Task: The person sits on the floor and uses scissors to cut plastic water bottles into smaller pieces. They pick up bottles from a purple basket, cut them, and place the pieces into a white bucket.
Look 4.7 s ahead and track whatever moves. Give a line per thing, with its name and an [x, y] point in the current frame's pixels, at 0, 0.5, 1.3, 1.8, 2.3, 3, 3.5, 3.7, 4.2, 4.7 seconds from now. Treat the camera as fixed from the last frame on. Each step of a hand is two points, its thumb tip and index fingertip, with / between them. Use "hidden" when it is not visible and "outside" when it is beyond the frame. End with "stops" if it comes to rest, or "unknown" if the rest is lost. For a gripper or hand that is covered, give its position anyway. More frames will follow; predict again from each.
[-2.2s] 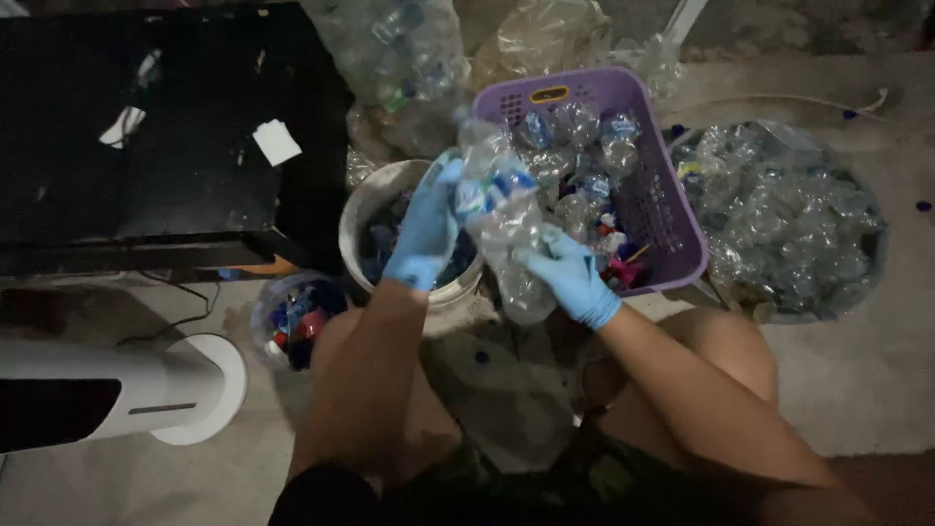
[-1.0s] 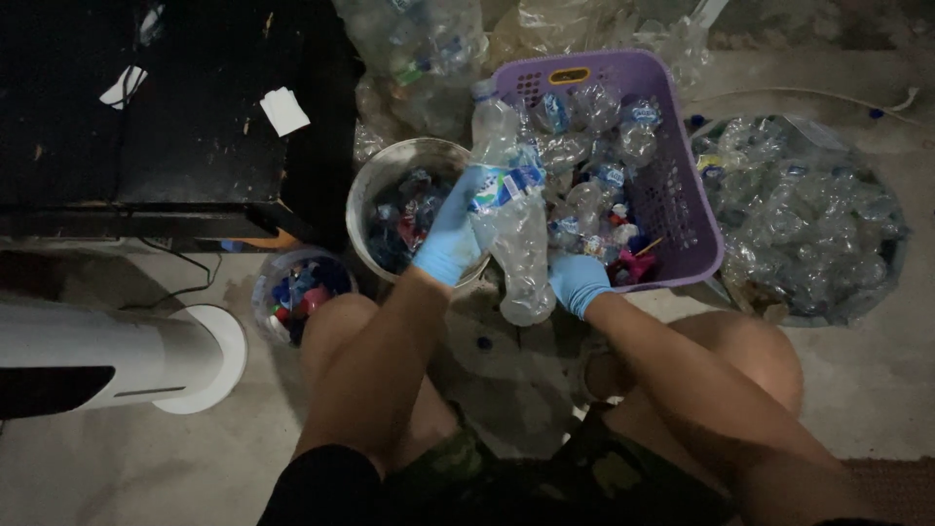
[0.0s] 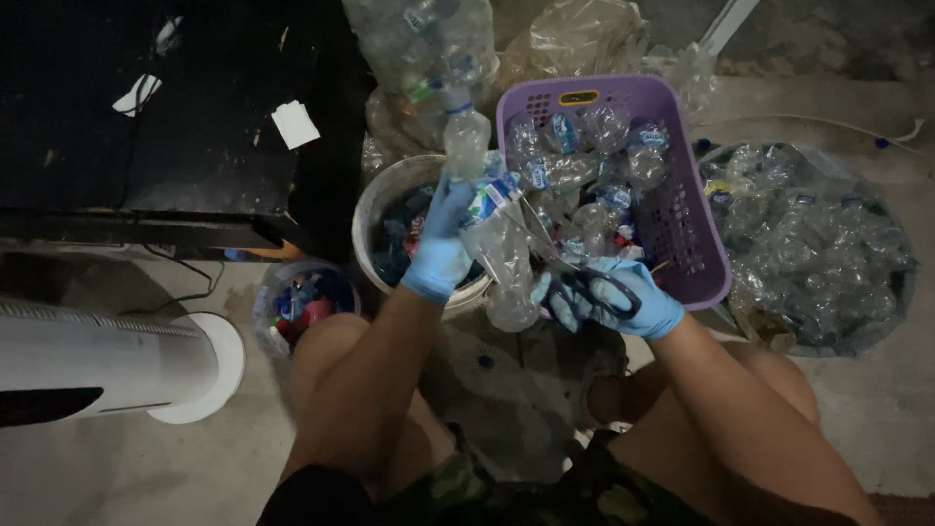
large clear plastic bottle: [489, 219] [510, 233] [512, 234] [445, 196] [460, 202] [523, 219] [538, 193] [575, 174] [570, 182] [571, 186]
black-handled scissors: [570, 266] [568, 258] [564, 258] [552, 271] [537, 283] [539, 286] stops
blue and green bottle label: [491, 199] [512, 223] [513, 224] [452, 179] [464, 188] [531, 219] [530, 231] [498, 206] [439, 231] [442, 229]
left hand: [488, 182]/[474, 152] [514, 220]/[493, 170] [513, 218]/[494, 172] [445, 166]/[429, 144] [460, 173]/[439, 149] [535, 211]/[497, 173] [533, 213]/[515, 184] [495, 194]/[493, 180] [469, 260]/[431, 225] [475, 250]/[428, 216]
right hand: [580, 275]/[546, 258] [556, 273]/[545, 271] [555, 262]/[553, 267] [570, 292]/[575, 282] [552, 300]/[560, 300] [523, 317]/[550, 230] [531, 278]/[589, 182] [549, 252]/[628, 174] [551, 260]/[619, 170] [553, 260]/[624, 171]

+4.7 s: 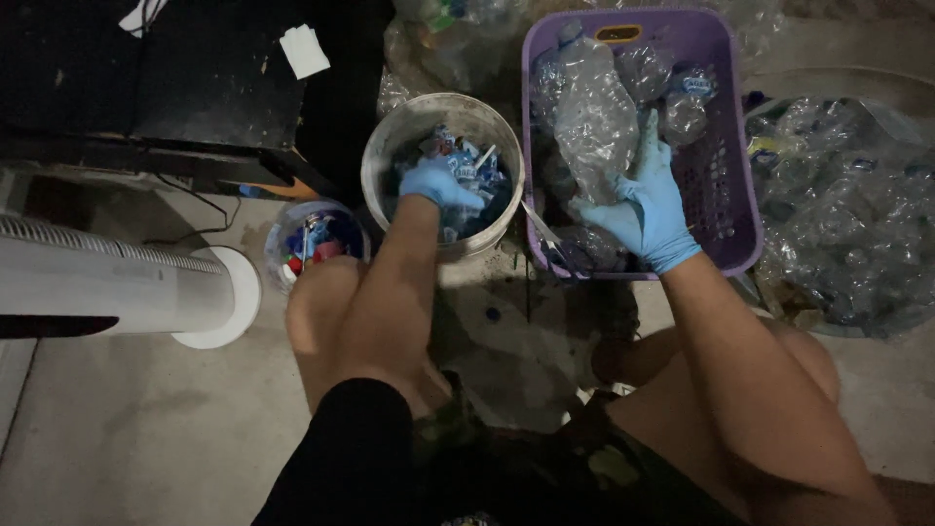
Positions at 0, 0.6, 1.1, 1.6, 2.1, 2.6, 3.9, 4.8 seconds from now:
large clear plastic bottle: [595, 124] [550, 203] [550, 205] [529, 197] [530, 194] [527, 214] [519, 202] outside
left hand: [488, 194]/[443, 155] [445, 125]/[542, 59] [499, 94]/[550, 79] [532, 123]/[527, 129] [537, 141]/[523, 142] [497, 87]/[533, 80] [496, 153]/[488, 155] [536, 174]/[500, 163]
right hand: [566, 206]/[658, 108] [602, 244]/[613, 209] [583, 225]/[580, 203] [506, 247]/[516, 225] [518, 230]/[539, 207] [517, 227]/[522, 233] [536, 234]/[538, 224] [910, 172]/outside

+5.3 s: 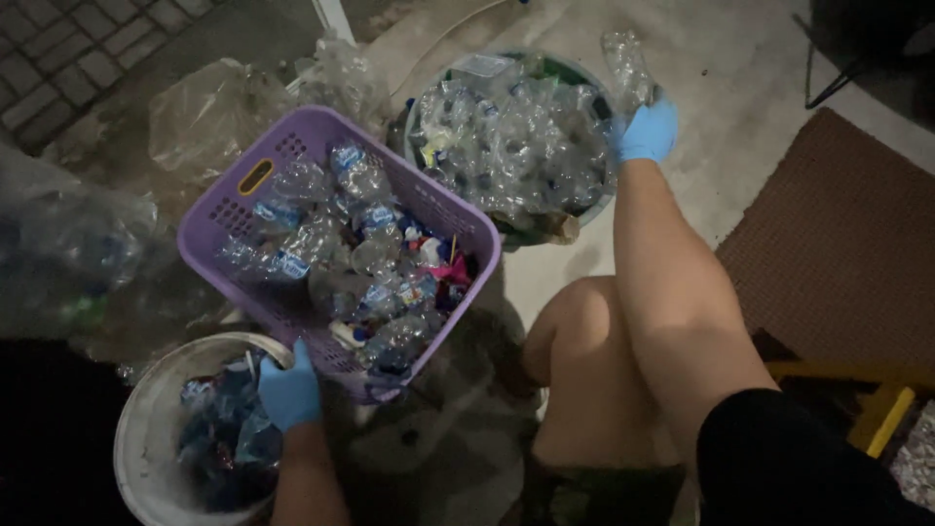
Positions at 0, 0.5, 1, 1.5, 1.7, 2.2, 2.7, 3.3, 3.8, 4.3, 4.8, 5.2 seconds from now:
large clear plastic bottle: [631, 80] [563, 83] [535, 101] [529, 99] [530, 97] [532, 104] [516, 100] hidden hidden hidden hidden hidden
small clear plastic bottle: [310, 245] [310, 245] [310, 245] [310, 245] [310, 245] [310, 245] [310, 245] [310, 245] [311, 249] [329, 248] [353, 247] [292, 298]
left hand: [299, 342]/[290, 359] [306, 339]/[293, 362] [310, 338]/[293, 361] [310, 337]/[294, 361] [310, 337]/[292, 359] [309, 337]/[291, 358] [308, 334]/[294, 354] [311, 330]/[291, 349] [303, 327]/[290, 348] [304, 328]/[284, 350] [298, 329]/[286, 347] [269, 351]/[246, 344]
right hand: [625, 109]/[636, 92] [573, 93]/[575, 67] [548, 119]/[568, 88] [535, 110]/[566, 86] [542, 103]/[559, 93] [544, 103]/[549, 102] [508, 94]/[521, 69] [351, 236]/[354, 216] [284, 268]/[278, 242] [325, 261]/[316, 241] [357, 249]/[364, 242] [292, 320]/[286, 290]

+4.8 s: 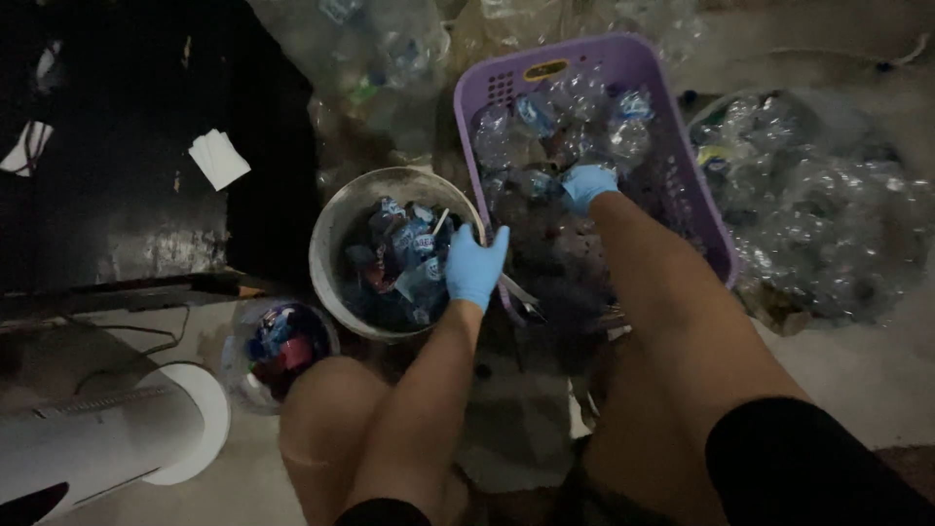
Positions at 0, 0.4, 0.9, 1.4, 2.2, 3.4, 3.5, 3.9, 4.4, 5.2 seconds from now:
black-handled scissors: [526, 301] [526, 301] [526, 301] [531, 292] [536, 305] [531, 337] [529, 333] [540, 288] [524, 296] hidden
small clear plastic bottle: [552, 187] [541, 199] [469, 242] [439, 257] [435, 241] [467, 260] [465, 261] [413, 237] [415, 234] [502, 272]
blue Aqua bottle label: hidden [521, 192] [455, 243] [428, 247] [426, 234] [465, 259] [461, 257] hidden hidden [490, 263]
left hand: [509, 227]/[480, 233] [515, 234]/[487, 211] [453, 222]/[482, 196] [416, 219]/[439, 219] [420, 207]/[427, 223] [483, 241]/[471, 229] [472, 240]/[462, 228] [415, 213]/[392, 204] [417, 209]/[391, 195] [535, 277]/[460, 227]
right hand: [562, 193]/[568, 190] [546, 222]/[549, 192] [543, 350]/[551, 266] [551, 306]/[560, 303] [537, 327]/[527, 316] [509, 341]/[536, 367] [509, 340]/[536, 366] [537, 297]/[535, 276] [544, 311]/[552, 309] [513, 311]/[522, 252]

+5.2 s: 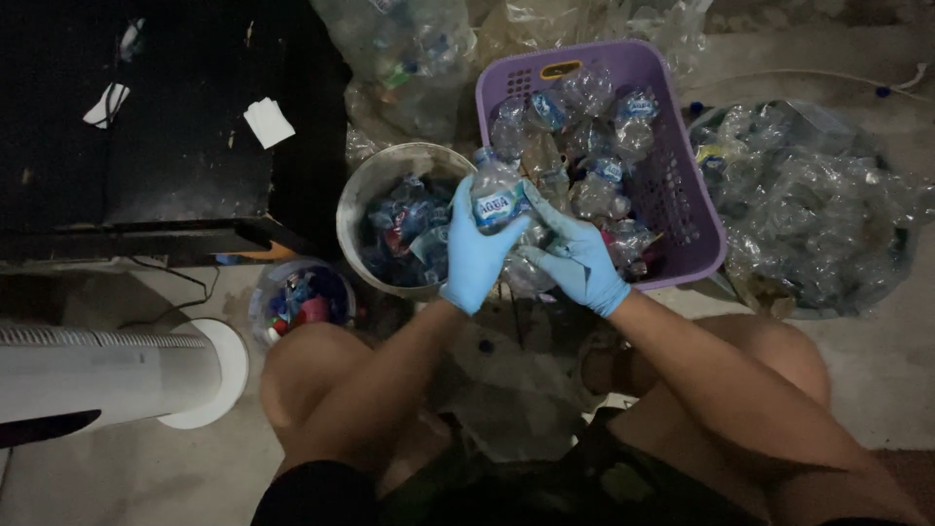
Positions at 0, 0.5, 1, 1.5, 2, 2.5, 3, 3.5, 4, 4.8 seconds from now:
small clear plastic bottle: [508, 222] [508, 220] [509, 220] [523, 212] [542, 216] [564, 182] [549, 179] [495, 237] [477, 220] [485, 232]
blue Aqua bottle label: [498, 205] [496, 198] [502, 200] [506, 193] [489, 208] [432, 213] [424, 201] hidden hidden hidden
left hand: [537, 216]/[474, 174] [509, 206]/[469, 177] [499, 199]/[487, 205] [506, 200]/[493, 202] [511, 204]/[496, 194] [438, 219]/[433, 213] [447, 199]/[415, 185] [430, 170]/[493, 122] [483, 167]/[477, 171] [432, 157]/[477, 124]
right hand: [516, 249]/[527, 192] [516, 246]/[527, 197] [507, 259]/[530, 197] [504, 275]/[539, 195] [572, 229]/[550, 220] [564, 203]/[570, 207] [532, 214]/[540, 217] [496, 262]/[494, 267] [473, 256]/[479, 236] [504, 214]/[498, 251]

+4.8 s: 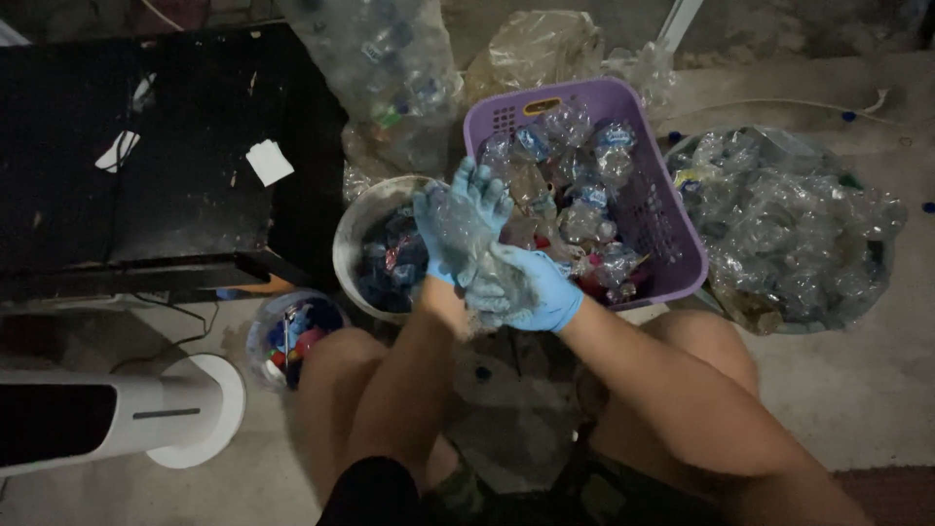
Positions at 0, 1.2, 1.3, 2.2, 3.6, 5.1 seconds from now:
small clear plastic bottle: [475, 256] [552, 181] [601, 163] [868, 144] hidden hidden
left hand: [425, 188]/[465, 157] [469, 179]/[471, 172] [470, 194]/[465, 192] [478, 221]/[472, 237] [505, 225]/[482, 235] [495, 231]/[471, 218]
right hand: [491, 237]/[487, 272] [529, 231]/[530, 206] [560, 218]/[565, 194] [868, 169]/[893, 165] [623, 191]/[629, 192] [578, 203]/[577, 189]

